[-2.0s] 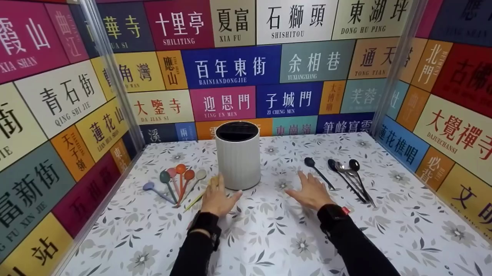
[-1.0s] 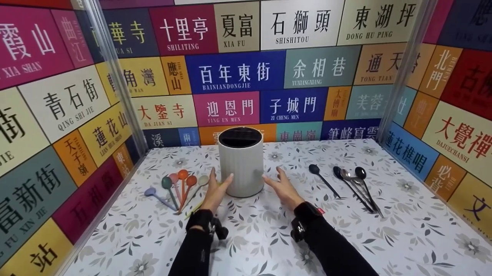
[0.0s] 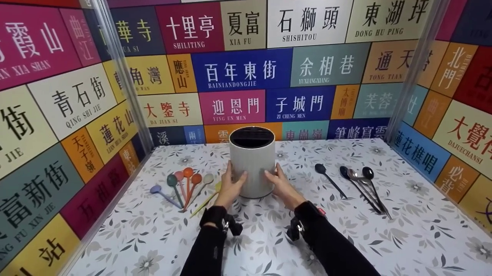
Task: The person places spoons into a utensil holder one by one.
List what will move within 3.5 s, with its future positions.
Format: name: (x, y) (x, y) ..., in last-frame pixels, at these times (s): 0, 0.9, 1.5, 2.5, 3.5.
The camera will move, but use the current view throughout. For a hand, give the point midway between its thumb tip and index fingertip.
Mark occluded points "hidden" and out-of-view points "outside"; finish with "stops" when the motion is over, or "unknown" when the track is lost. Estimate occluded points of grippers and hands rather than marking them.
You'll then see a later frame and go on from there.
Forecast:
white ribbed utensil holder: (253, 163) (270, 171) (277, 177) (281, 184) (282, 184)
left hand: (241, 163) (259, 172) (265, 179) (264, 174) (262, 147)
right hand: (276, 164) (289, 169) (297, 176) (304, 183) (306, 183)

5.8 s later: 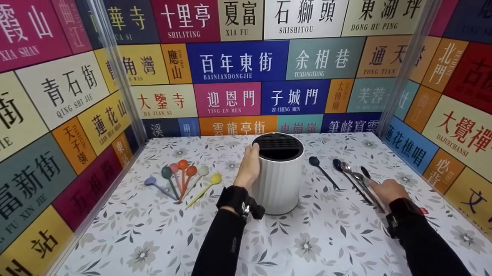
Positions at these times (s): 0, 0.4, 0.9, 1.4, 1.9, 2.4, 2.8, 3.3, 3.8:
glossy black spoon: (367, 174) (358, 150) (354, 126) (345, 126) (348, 107) (344, 91) (328, 106) (313, 125) (312, 128)
right hand: (382, 183) (364, 166) (348, 147) (333, 129) (334, 109) (328, 94) (315, 107) (305, 127) (299, 127)

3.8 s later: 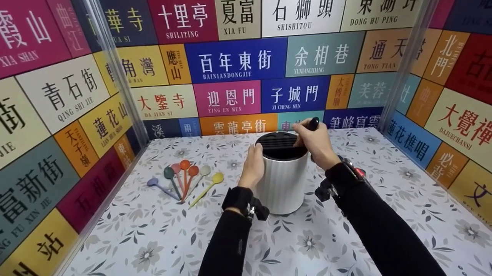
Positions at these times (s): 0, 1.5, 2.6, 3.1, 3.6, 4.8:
shiny blue metal spoon: (340, 162) (340, 162) (340, 162) (340, 164) (342, 171) (340, 149)
right hand: (299, 125) (339, 141) (364, 182) (366, 187) (368, 189) (353, 177)

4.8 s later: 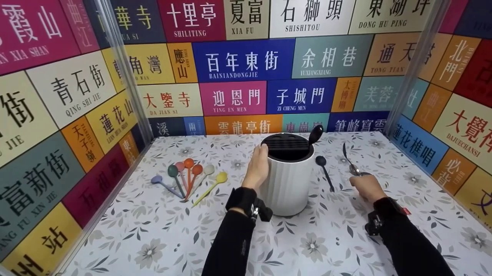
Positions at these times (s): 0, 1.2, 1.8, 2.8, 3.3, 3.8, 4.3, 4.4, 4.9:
shiny blue metal spoon: (345, 152) (354, 104) (337, 121) (345, 85) (327, 110) (326, 122) (330, 121) (331, 121) (325, 122)
right hand: (358, 181) (341, 144) (326, 130) (329, 96) (316, 117) (314, 127) (314, 125) stops

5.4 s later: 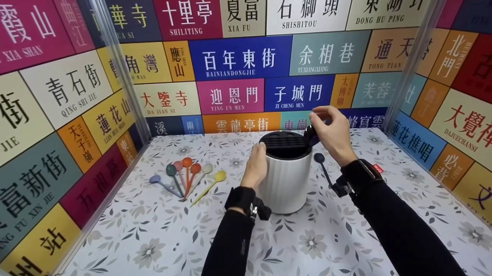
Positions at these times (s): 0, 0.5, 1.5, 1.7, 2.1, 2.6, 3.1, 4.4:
matte dark gray spoon: (320, 159) (320, 159) (320, 159) (320, 159) (318, 159) (313, 164) (311, 181) (338, 134)
right hand: (317, 110) (326, 111) (333, 156) (332, 163) (332, 179) (337, 182) (337, 187) (331, 158)

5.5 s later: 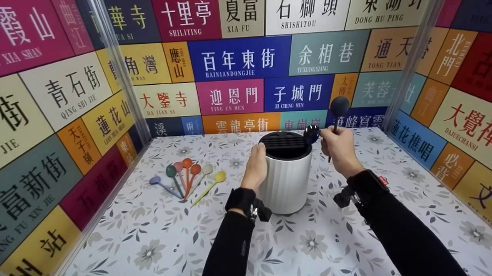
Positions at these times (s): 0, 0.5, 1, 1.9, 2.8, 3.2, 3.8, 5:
matte dark gray spoon: (339, 108) (340, 112) (345, 92) (315, 104) (300, 144) hidden hidden hidden
right hand: (331, 133) (331, 117) (333, 100) (306, 110) (302, 97) (314, 96) (349, 109) (383, 171)

